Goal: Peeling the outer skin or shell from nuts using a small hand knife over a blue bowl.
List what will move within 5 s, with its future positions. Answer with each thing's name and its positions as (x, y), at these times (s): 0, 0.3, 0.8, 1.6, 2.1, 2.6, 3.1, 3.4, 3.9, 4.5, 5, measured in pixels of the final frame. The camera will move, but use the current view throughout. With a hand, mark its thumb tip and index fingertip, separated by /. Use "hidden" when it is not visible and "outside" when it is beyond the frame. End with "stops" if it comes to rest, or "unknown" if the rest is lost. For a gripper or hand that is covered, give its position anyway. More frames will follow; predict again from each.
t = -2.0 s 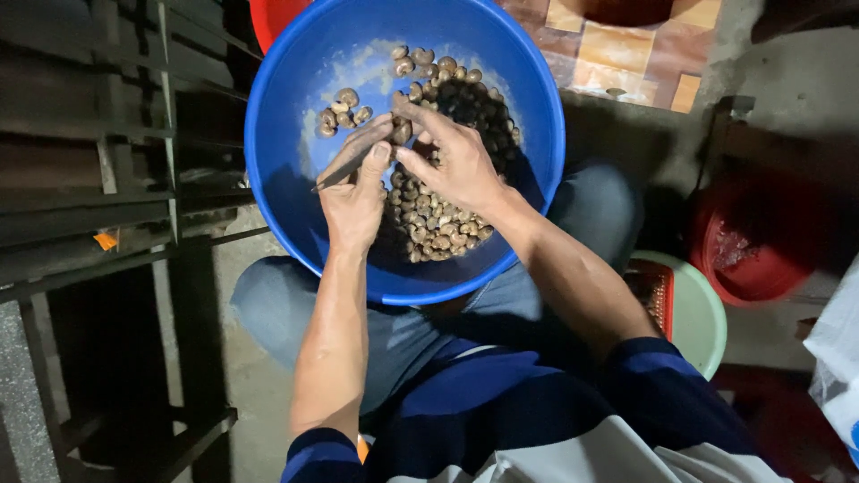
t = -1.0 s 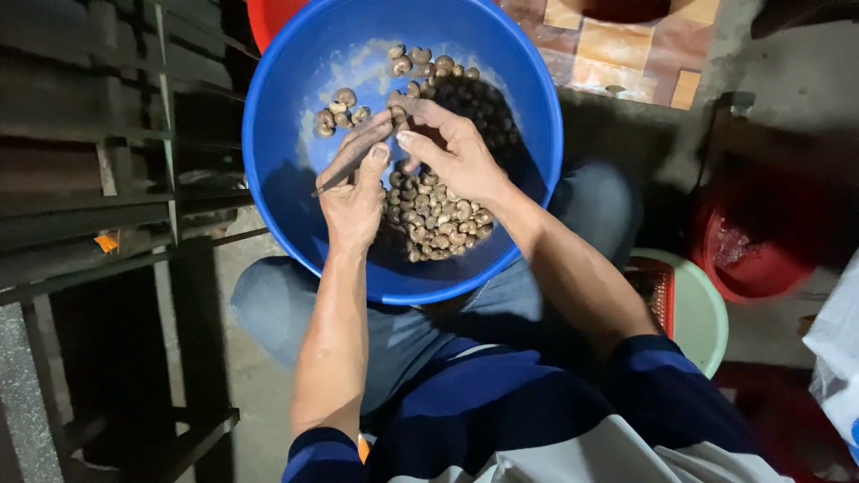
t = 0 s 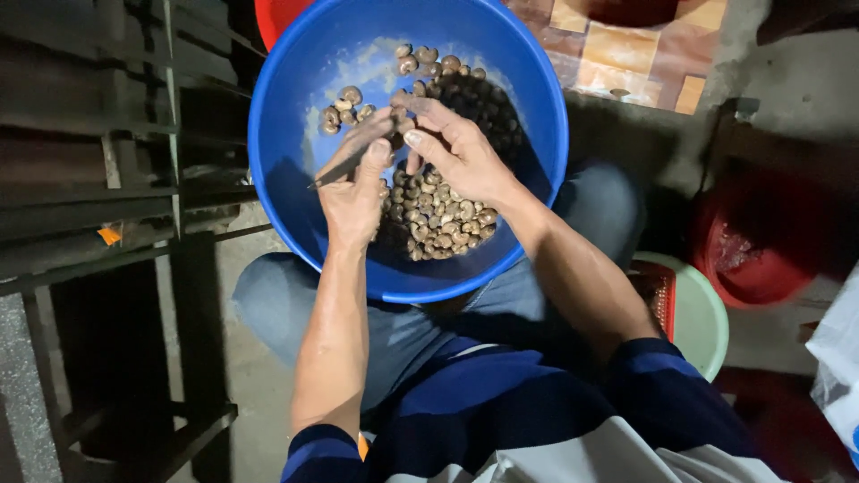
small dark knife: (348, 164) (351, 164) (349, 165) (346, 166) (353, 165) (345, 161) (346, 161) (353, 163) (330, 152) (309, 179) (312, 168)
brown cashew nut: (403, 122) (405, 123) (406, 115) (412, 112) (408, 112) (407, 118) (410, 128) (411, 129) (424, 119) hidden hidden
left hand: (375, 141)/(383, 121) (383, 143)/(390, 125) (381, 143)/(389, 122) (382, 146)/(389, 129) (389, 151)/(398, 132) (382, 143)/(391, 131) (375, 143)/(386, 124) (387, 141)/(394, 126) (356, 133)/(359, 120) (345, 152)/(348, 133) (342, 155)/(349, 133)
right hand: (411, 136)/(390, 102) (412, 138)/(395, 101) (418, 126)/(397, 99) (411, 133)/(406, 100) (416, 127)/(396, 95) (406, 134)/(394, 97) (408, 144)/(393, 116) (406, 140)/(393, 118) (447, 114)/(436, 127) (635, 289)/(635, 294) (680, 199)/(681, 186)

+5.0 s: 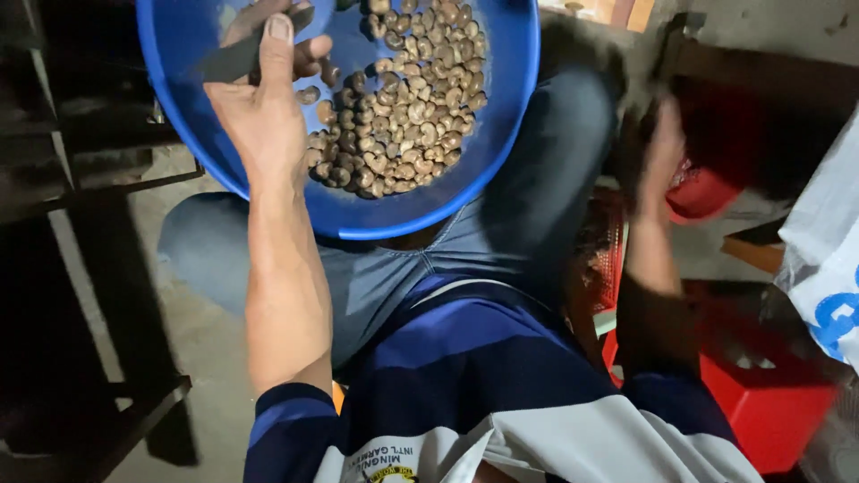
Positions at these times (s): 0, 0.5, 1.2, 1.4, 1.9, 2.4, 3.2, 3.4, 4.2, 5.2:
small dark knife: (239, 56) (243, 55) (271, 44) (269, 43) (278, 48) (267, 48) (271, 45) (268, 46) (275, 48) (266, 50)
left hand: (279, 36)/(284, 7) (269, 25)/(281, 2) (307, 18)/outside (305, 13)/outside (316, 25)/outside (304, 15)/outside (312, 15)/outside (312, 15)/outside (312, 18)/outside (305, 19)/(309, 1)
right hand: (652, 105)/(651, 93) (382, 43)/(380, 18) outside outside (346, 2)/outside (339, 14)/outside (342, 5)/outside (340, 4)/outside (336, 14)/outside (331, 12)/outside

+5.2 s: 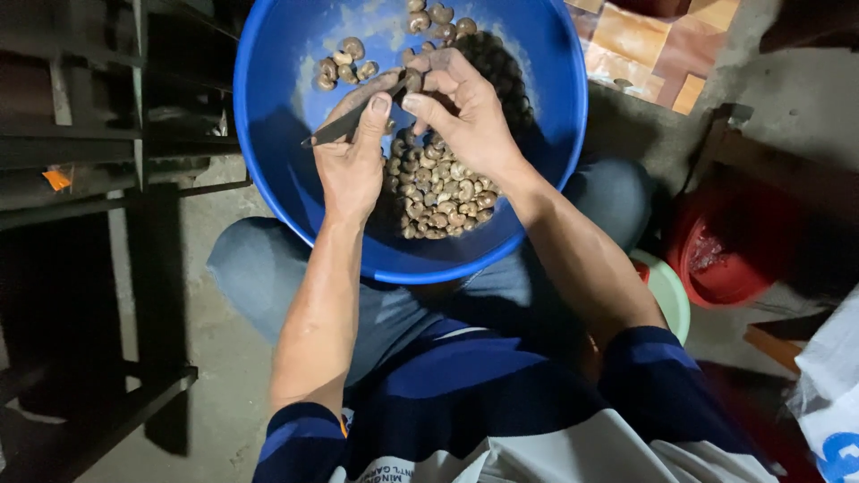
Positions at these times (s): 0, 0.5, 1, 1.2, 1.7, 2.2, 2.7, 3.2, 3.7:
left hand: (384, 103)/(389, 84) (386, 104)/(393, 86) (392, 104)/(397, 87) (388, 104)/(394, 86) (395, 105)/(399, 86) (402, 101)/(393, 80) (385, 97)/(384, 79) (383, 96)/(380, 77) (392, 106)/(395, 86)
right hand: (408, 99)/(413, 76) (409, 102)/(408, 67) (413, 107)/(417, 65) (411, 110)/(420, 76) (414, 105)/(418, 84) (427, 101)/(420, 60) (434, 101)/(417, 67) (427, 103)/(410, 72) (427, 99)/(409, 71)

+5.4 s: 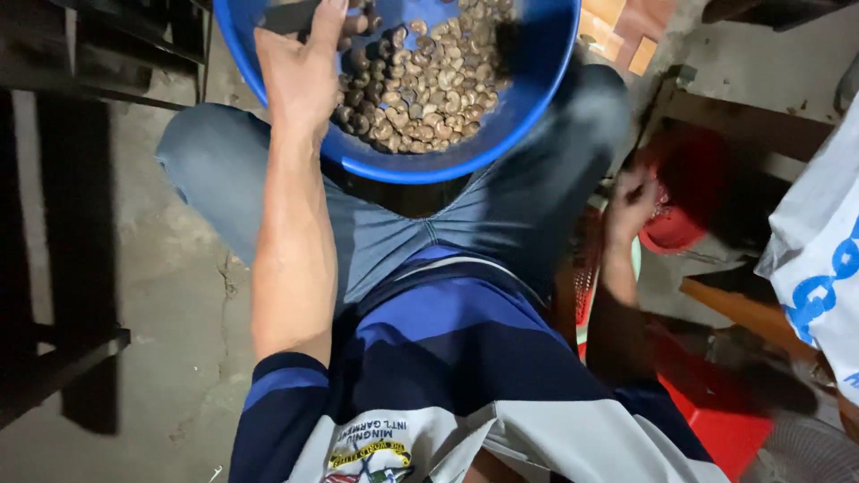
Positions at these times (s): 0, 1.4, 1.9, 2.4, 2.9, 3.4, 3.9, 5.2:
small dark knife: (295, 16) (304, 92) (361, 68) (356, 78) (356, 78) (354, 79) (384, 77) (371, 78)
left hand: (338, 7)/outside (333, 75)/(334, 60) (388, 53)/(394, 35) (393, 59)/(402, 42) (393, 62)/(403, 45) (394, 67)/(403, 53) (387, 66)/(389, 48) (406, 66)/(410, 49)
right hand: (632, 177)/(631, 176) (394, 84)/(384, 76) (424, 44)/(415, 32) (420, 68)/(415, 42) (416, 73)/(417, 41) (409, 82)/(416, 47) (412, 81)/(416, 56) (438, 76)/(437, 49)

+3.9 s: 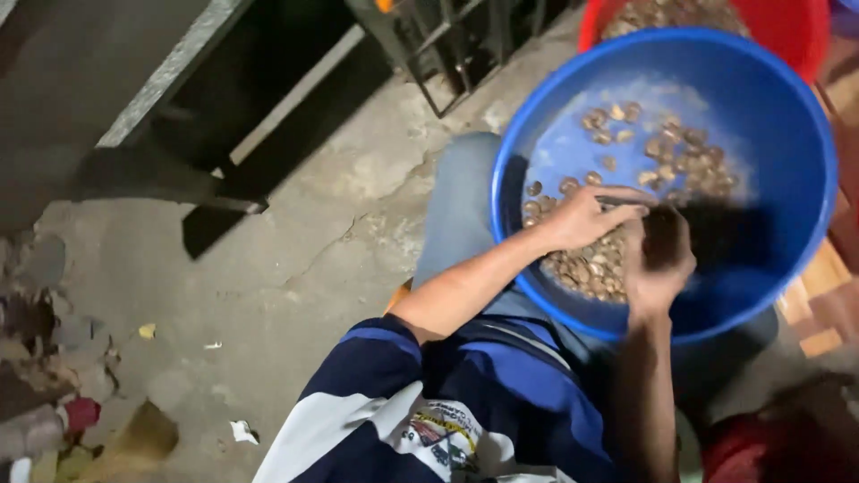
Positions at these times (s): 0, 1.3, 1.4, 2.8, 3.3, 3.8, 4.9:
small dark knife: (620, 201) (613, 197) (608, 198) (566, 178) (567, 179) (623, 174) (651, 205)
left hand: (630, 197)/(641, 187) (648, 209)/(660, 200) (649, 211)/(660, 203) (601, 182)/(602, 174) (601, 183)/(602, 171) (666, 186)/(669, 177) (684, 218)/(701, 209)
right hand: (642, 220)/(660, 207) (659, 229)/(674, 212) (655, 236)/(679, 214) (796, 432)/(809, 390) (596, 193)/(601, 171) (706, 212)/(699, 198) (702, 223)/(707, 206)

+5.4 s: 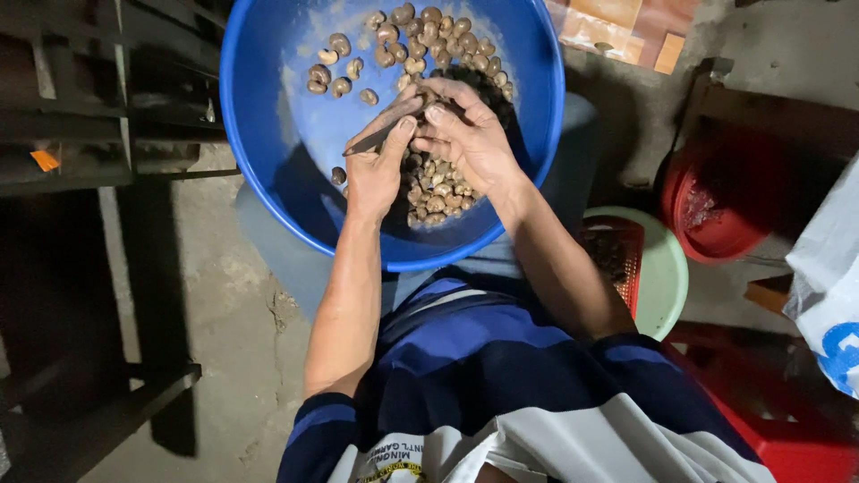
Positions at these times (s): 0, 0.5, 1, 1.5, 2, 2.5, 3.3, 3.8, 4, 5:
right hand: (430, 114)/(427, 89) (432, 111)/(431, 81) (429, 118)/(434, 85) (439, 124)/(444, 87) (431, 125)/(441, 90) (431, 129)/(443, 93) (432, 126)/(443, 90) (435, 129)/(442, 91) (437, 126)/(445, 92) (447, 116)/(432, 95)

